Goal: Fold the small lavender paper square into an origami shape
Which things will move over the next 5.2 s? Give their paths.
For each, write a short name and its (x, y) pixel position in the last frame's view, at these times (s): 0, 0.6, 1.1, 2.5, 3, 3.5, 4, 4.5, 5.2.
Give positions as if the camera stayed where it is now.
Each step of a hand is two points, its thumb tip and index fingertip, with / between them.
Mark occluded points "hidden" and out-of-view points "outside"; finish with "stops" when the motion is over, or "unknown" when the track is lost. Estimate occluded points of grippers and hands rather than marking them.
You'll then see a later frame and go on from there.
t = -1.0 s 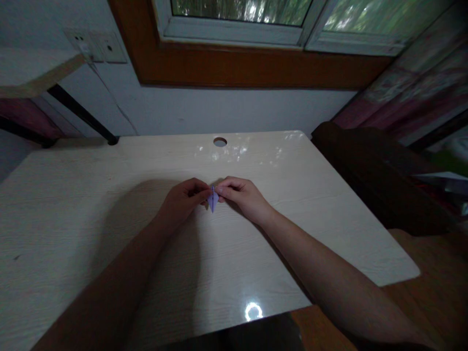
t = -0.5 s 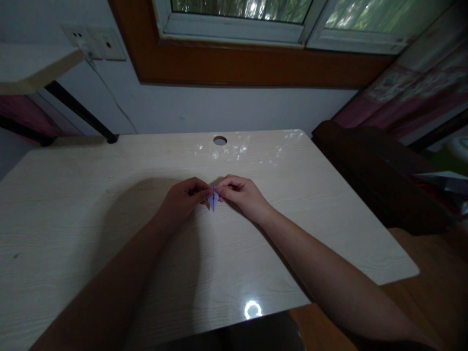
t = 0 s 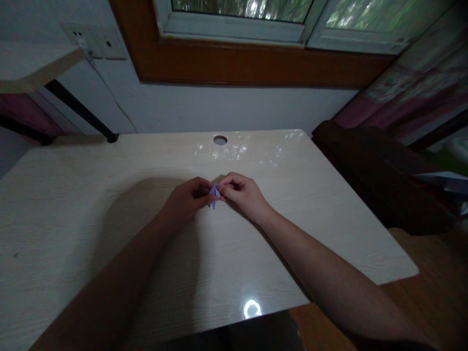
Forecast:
folded lavender paper: (214, 194) (213, 196) (213, 196) (214, 189) (213, 193) (212, 187) stops
left hand: (218, 198)/(214, 191) (218, 199)/(208, 189) (218, 200)/(208, 192) (213, 190)/(208, 189) (212, 190)/(209, 191) (209, 186)/(206, 187) (210, 187)/(208, 190) (205, 183)/(204, 185) (210, 185)/(210, 181)

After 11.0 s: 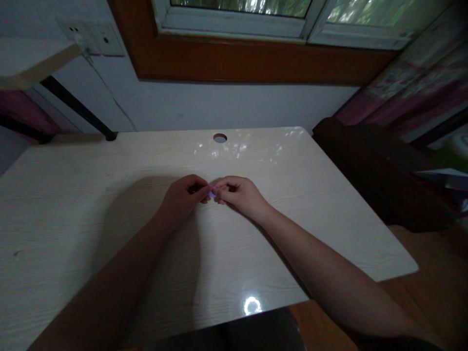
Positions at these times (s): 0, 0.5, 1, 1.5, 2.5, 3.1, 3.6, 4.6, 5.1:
folded lavender paper: (212, 193) (213, 189) stops
left hand: (213, 188)/(208, 191) (211, 184)/(208, 188) (206, 181)/(204, 185) (212, 188)/(207, 189) (203, 180)/(204, 188) (206, 182)/(204, 188) (208, 182)/(207, 187) stops
right hand: (213, 191)/(213, 192) (216, 187)/(216, 188) (218, 184)/(217, 185) (216, 185)/(216, 187) (218, 183)/(216, 179) (220, 182)/(219, 177) (215, 186)/(213, 191) (215, 185)/(215, 191) (218, 184)/(218, 191)

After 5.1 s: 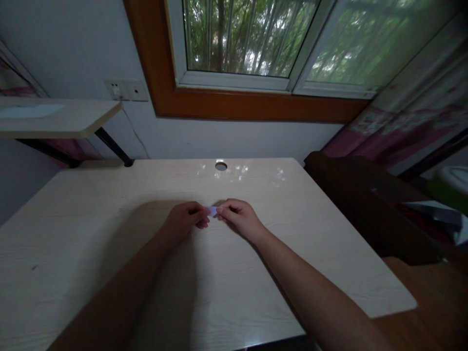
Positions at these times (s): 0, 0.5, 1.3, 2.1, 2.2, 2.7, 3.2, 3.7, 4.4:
folded lavender paper: (212, 211) (217, 202) (208, 204) (207, 209) (207, 208) (208, 209) (209, 209) (211, 211) (212, 215)
right hand: (218, 209)/(218, 216) (226, 201)/(225, 205) (217, 217)/(210, 213) (215, 217)/(208, 206) (215, 219)/(208, 208) (213, 219)/(209, 210) (215, 213)/(214, 206) (216, 211)/(214, 214) (217, 210)/(216, 210)

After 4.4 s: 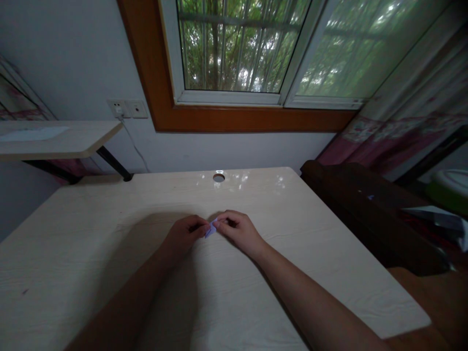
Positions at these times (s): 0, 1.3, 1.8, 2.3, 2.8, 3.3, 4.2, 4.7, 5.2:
left hand: (209, 228)/(208, 231) (207, 220)/(206, 218) (208, 222)/(207, 221) (209, 223)/(208, 222) (208, 223)/(207, 218) (208, 224)/(207, 219) (206, 221)/(208, 224) (207, 221)/(209, 224) (205, 224)/(206, 229)

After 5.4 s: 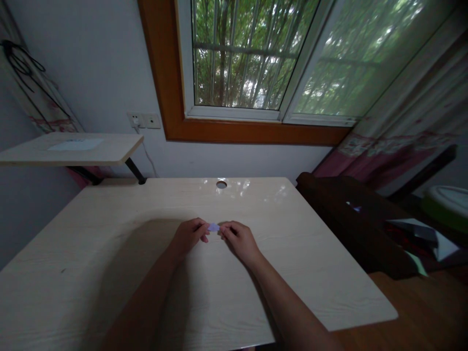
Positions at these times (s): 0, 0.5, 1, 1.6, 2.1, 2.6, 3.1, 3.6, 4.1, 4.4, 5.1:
left hand: (209, 225)/(209, 232) (204, 218)/(206, 224) (210, 228)/(210, 222) (209, 227)/(211, 223) (209, 227)/(211, 223) (209, 227)/(211, 223) (212, 230)/(212, 224) (211, 228)/(212, 224) (211, 227)/(213, 226) (212, 229)/(214, 228) (213, 230)/(216, 229)
right hand: (223, 228)/(220, 233) (224, 227)/(222, 230) (224, 226)/(222, 229) (223, 227)/(222, 230) (223, 225)/(222, 228) (220, 229)/(218, 223) (220, 229)/(216, 225) (218, 231)/(215, 227) (216, 234)/(214, 232) (216, 234)/(216, 235) (218, 232)/(218, 234)

